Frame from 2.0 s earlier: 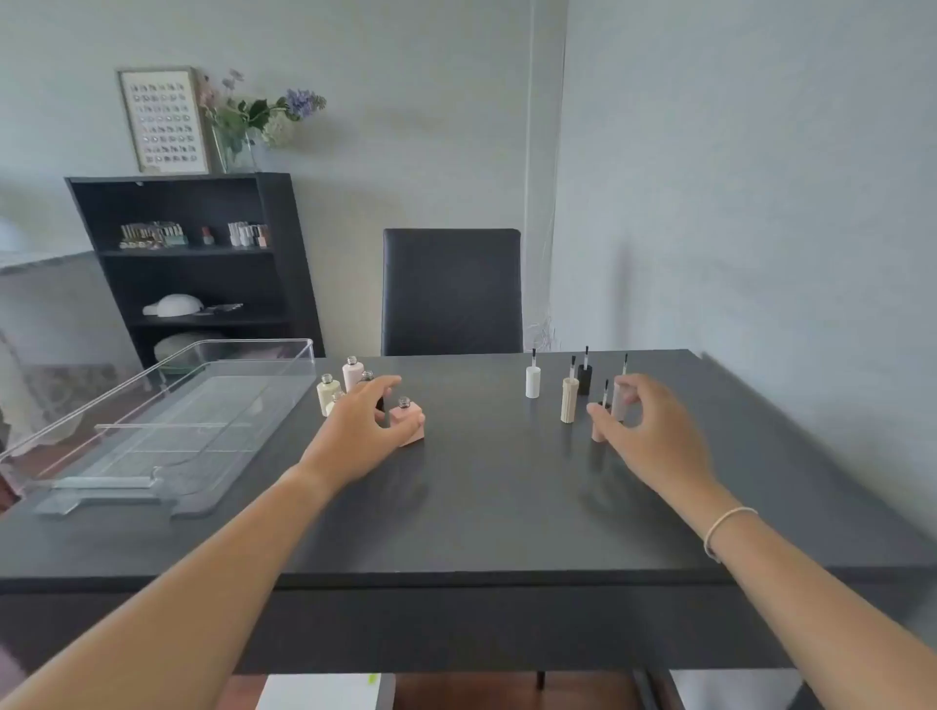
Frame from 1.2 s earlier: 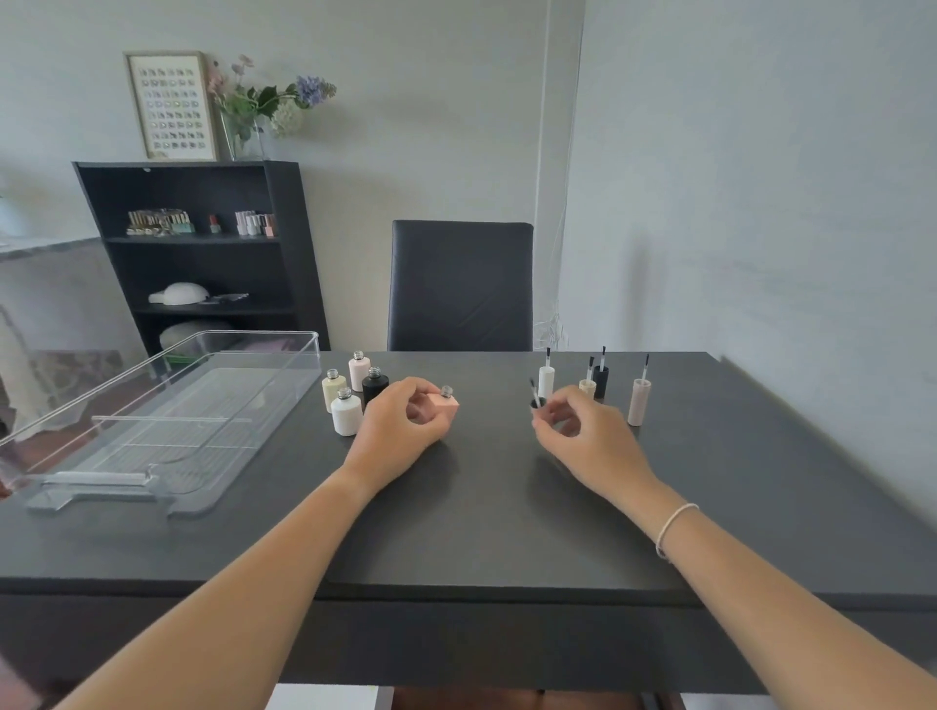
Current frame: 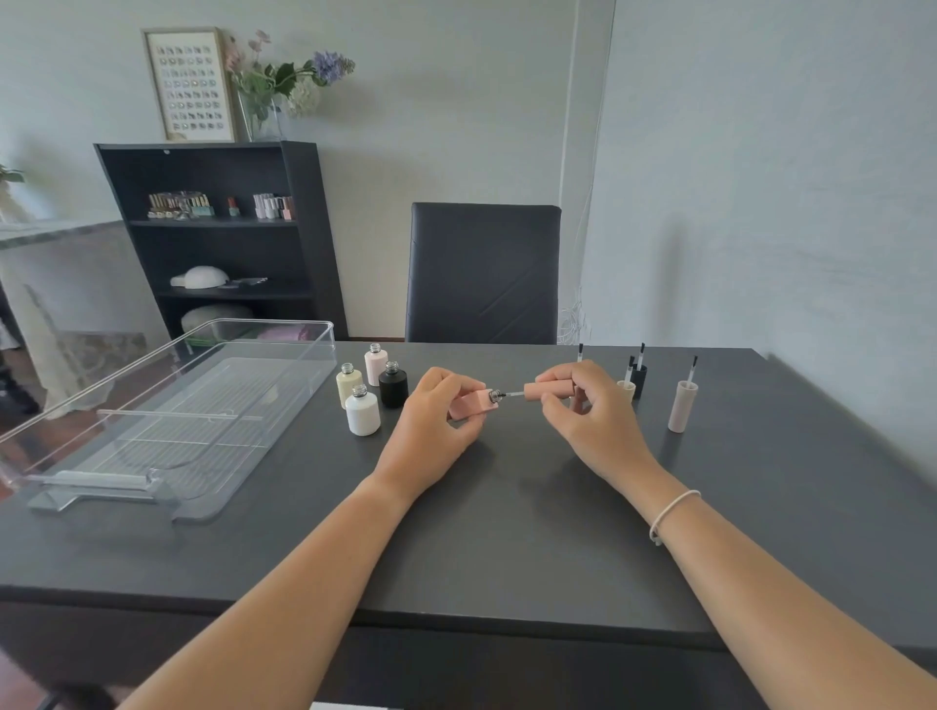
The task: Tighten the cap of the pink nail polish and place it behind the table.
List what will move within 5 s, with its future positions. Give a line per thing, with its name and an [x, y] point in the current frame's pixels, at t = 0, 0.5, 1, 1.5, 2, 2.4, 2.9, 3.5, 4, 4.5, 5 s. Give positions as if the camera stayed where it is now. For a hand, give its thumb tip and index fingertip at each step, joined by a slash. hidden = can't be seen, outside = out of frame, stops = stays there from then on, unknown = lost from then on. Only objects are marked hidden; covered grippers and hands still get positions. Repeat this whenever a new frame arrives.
pink brush cap: [548, 389] [552, 386] [546, 391] [544, 393] [546, 392] [545, 390] [533, 397] [523, 400] stops
right hand: [542, 396]/[536, 387] [548, 396]/[540, 381] [543, 400]/[534, 387] [546, 404]/[529, 389] [546, 403]/[532, 387] [547, 400]/[532, 384] [533, 407]/[523, 392] [522, 410]/[522, 396] [527, 410]/[529, 401] [528, 401]/[536, 403] [526, 399]/[535, 404]

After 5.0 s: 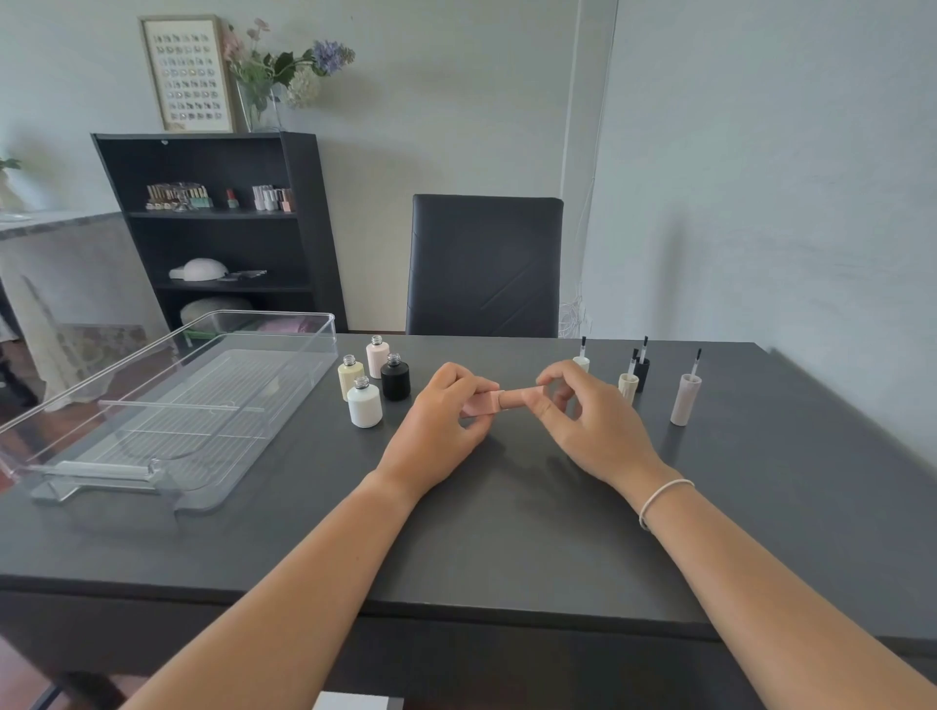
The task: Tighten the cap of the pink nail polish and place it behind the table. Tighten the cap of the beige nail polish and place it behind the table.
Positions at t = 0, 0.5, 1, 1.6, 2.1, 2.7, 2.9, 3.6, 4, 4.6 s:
pink square nail polish bottle: [483, 403] [485, 403] [483, 405] [505, 350] stops
pink brush cap: [521, 398] [521, 399] [520, 396] [506, 324] [506, 328] [509, 318] stops
beige brush cap: [628, 386] [628, 386] [628, 386] [628, 386] [628, 386] [628, 386] [628, 386] [571, 400] [549, 397] [556, 397]
white nail polish bottle: [366, 407] [366, 407] [366, 407] [366, 407] [366, 407] [390, 401] [399, 399] [435, 390] [423, 394] [416, 395]
left hand: [492, 410]/[500, 388] [493, 410]/[502, 388] [502, 411]/[505, 389] [484, 427]/[474, 403] [483, 425]/[473, 402] [396, 366]/[391, 350] [390, 370]/[355, 346] [449, 396]/[441, 372] [435, 399]/[427, 374] [345, 356]/[342, 345]
right hand: [529, 391]/[538, 397] [530, 396]/[545, 415] [522, 388]/[532, 400] [501, 307]/[511, 322] [499, 307]/[512, 324] [582, 343]/[587, 347] [614, 379]/[639, 368] [553, 397]/[562, 401] [537, 394]/[546, 400] [541, 391]/[550, 396]

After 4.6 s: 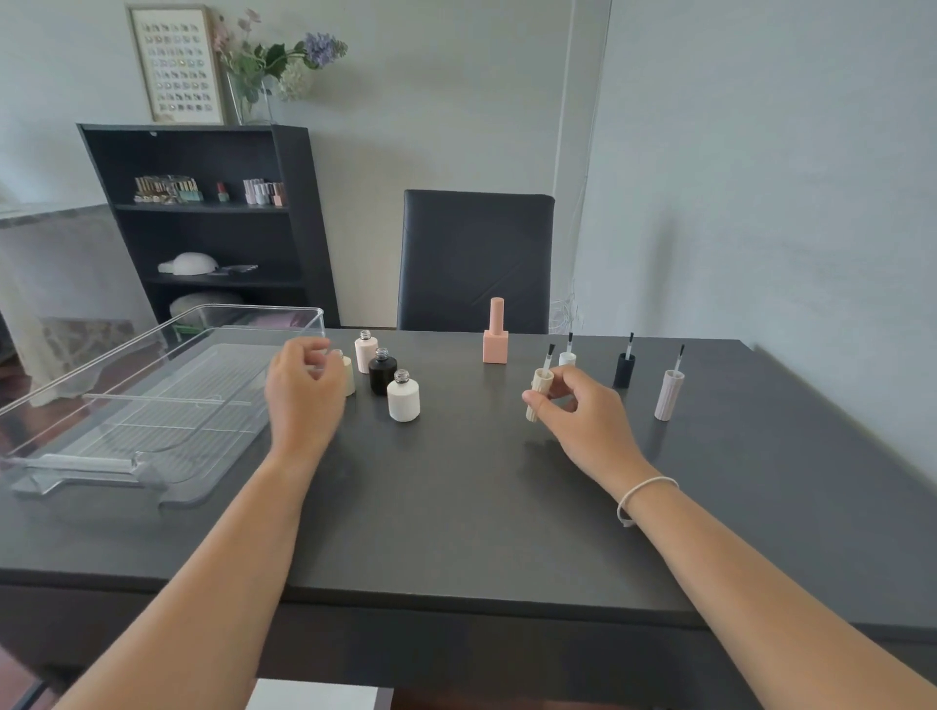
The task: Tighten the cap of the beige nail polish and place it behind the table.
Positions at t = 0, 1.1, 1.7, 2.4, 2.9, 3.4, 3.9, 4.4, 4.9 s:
beige nail polish bottle: [346, 378] [457, 381] [457, 392] [465, 400] [472, 405] stops
beige brush cap: [539, 392] [547, 370] [560, 377] [544, 385] [530, 397] [530, 399] [527, 403] stops
left hand: [332, 352]/[330, 341] [472, 395]/[474, 357] [472, 406]/[475, 373] [479, 414]/[486, 380] [489, 420]/[496, 386] stops
right hand: [527, 388]/[536, 392] [539, 369]/[529, 354] [546, 375]/[542, 370] [531, 389]/[524, 381] [520, 404]/[516, 394] [522, 396]/[530, 402] [517, 385]/[534, 414] [519, 401]/[529, 404] [523, 388]/[535, 408]

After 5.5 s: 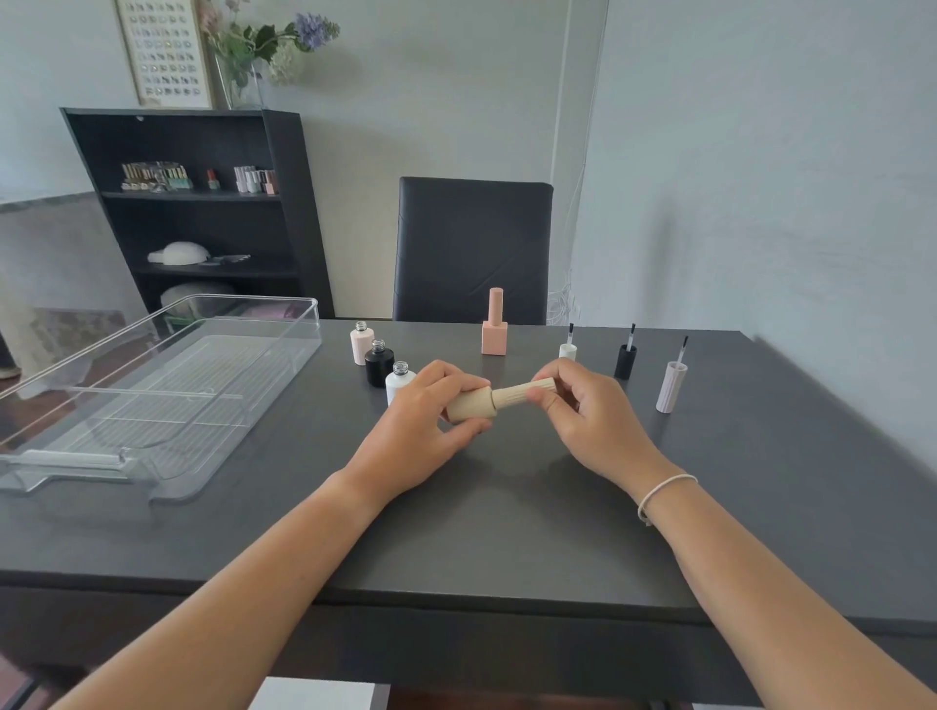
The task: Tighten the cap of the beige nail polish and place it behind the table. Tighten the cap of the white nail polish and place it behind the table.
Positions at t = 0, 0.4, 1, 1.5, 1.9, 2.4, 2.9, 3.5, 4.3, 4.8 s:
beige nail polish bottle: [470, 404] [478, 388] [526, 319] [517, 336] stops
beige brush cap: [524, 392] [529, 372] [531, 286] [523, 304] stops
white nail polish bottle: [400, 384] [400, 384] [400, 386] [401, 386] [409, 385] [433, 393] [425, 385] [420, 386] [423, 388] [426, 391]
white brush cap: [568, 353] [568, 353] [568, 353] [568, 353] [568, 353] [568, 353] [529, 367] [504, 371] stops
left hand: [488, 420]/[492, 385] [490, 414]/[482, 368] [414, 387]/[383, 361] [412, 392]/[398, 374] [423, 395]/[409, 377] [443, 406]/[435, 380] [438, 400]/[432, 371] [437, 400]/[430, 371] [439, 402]/[435, 372] [441, 405]/[438, 369]
right hand: [528, 387]/[530, 394] [534, 362]/[537, 377] [526, 267]/[532, 272] [521, 288]/[525, 290] [550, 252]/[550, 243] [550, 356]/[585, 341] [526, 360]/[532, 358] [491, 372]/[473, 364] [495, 379]/[476, 364] [493, 382]/[474, 365]

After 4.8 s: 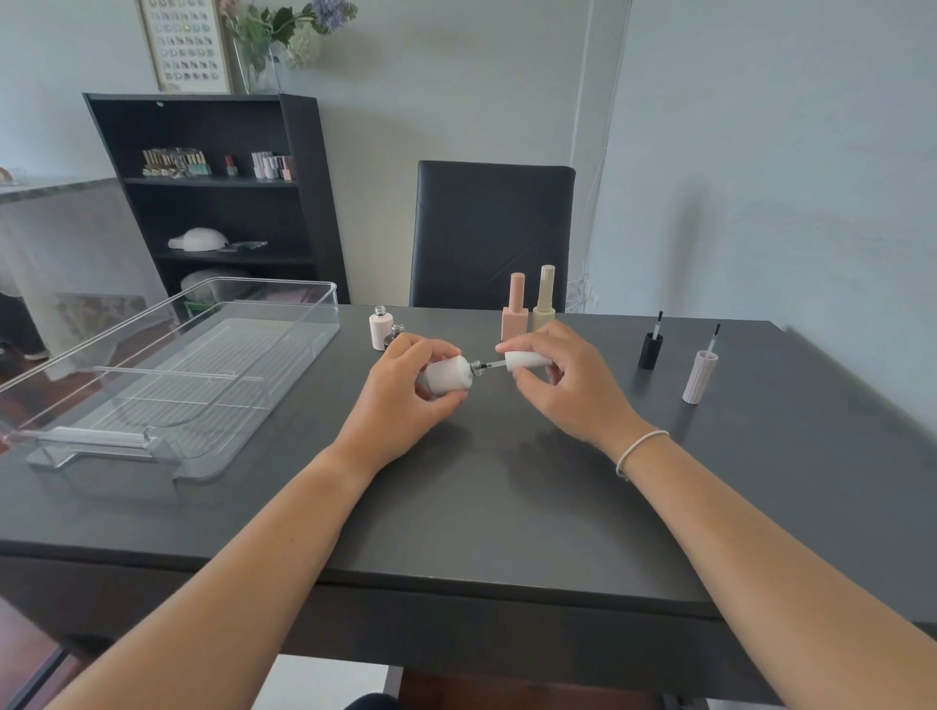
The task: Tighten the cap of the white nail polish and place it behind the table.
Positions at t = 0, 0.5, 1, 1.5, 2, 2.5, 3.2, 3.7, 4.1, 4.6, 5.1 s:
white nail polish bottle: [448, 376] [456, 381] [460, 382] [459, 380] [460, 382] [460, 384] [488, 344] [478, 317] [478, 324] [485, 321] [485, 321]
white brush cap: [529, 359] [501, 369] [507, 371] [504, 367] [501, 372] [501, 369] [496, 308] [480, 286] stops
black nail polish bottle: [394, 335] [394, 335] [394, 335] [394, 335] [394, 335] [394, 335] [394, 335] [392, 343] [394, 346] [409, 349] [416, 362]
left hand: [461, 391]/[459, 355] [469, 398]/[471, 361] [475, 399]/[476, 363] [473, 398]/[474, 362] [475, 399]/[475, 363] [474, 401]/[474, 366] [408, 343]/[376, 316] [409, 353]/[396, 333] [410, 354]/[394, 334] [418, 361]/[407, 335] [420, 373]/[410, 345]
right hand: [515, 368]/[496, 351] [500, 381]/[489, 364] [497, 366]/[504, 375] [499, 368]/[509, 367] [504, 351]/[517, 379] [502, 371]/[506, 371] [493, 301]/[492, 307] [489, 270]/[474, 268] [489, 276]/[480, 274] [588, 320]/[587, 309] [640, 350]/[637, 355]

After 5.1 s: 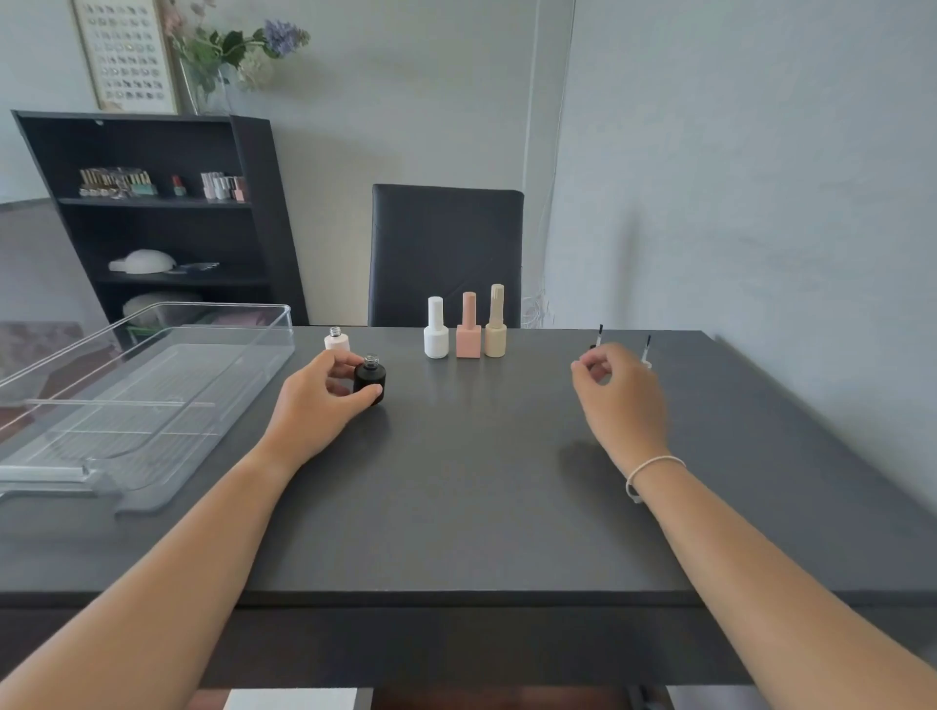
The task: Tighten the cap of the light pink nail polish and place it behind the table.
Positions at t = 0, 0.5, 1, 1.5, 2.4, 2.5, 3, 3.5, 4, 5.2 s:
light pink nail polish bottle: [337, 343] [337, 343] [337, 343] [338, 351] [462, 360] [469, 380] [462, 394] [464, 397] [473, 408] [469, 409]
light pink ribbed brush cap: [646, 366] [646, 366] [586, 375] [537, 384] [546, 361] [549, 361] [563, 372] [556, 377] [529, 398] [525, 397]
left hand: [376, 392]/[365, 365] [378, 393]/[368, 371] [338, 341]/[339, 344] [347, 352]/[330, 331] [478, 374]/[471, 351] [488, 395]/[483, 368] [484, 407]/[477, 380] [485, 411]/[481, 383] [495, 425]/[498, 393] [494, 425]/[495, 391]
right hand: [582, 362]/[580, 366] [618, 362]/[655, 356] [577, 369]/[583, 379] [522, 378]/[530, 379] [536, 352]/[519, 353] [542, 349]/[518, 339] [541, 364]/[544, 371] [534, 371]/[540, 378] [513, 407]/[507, 400] [517, 383]/[530, 405]

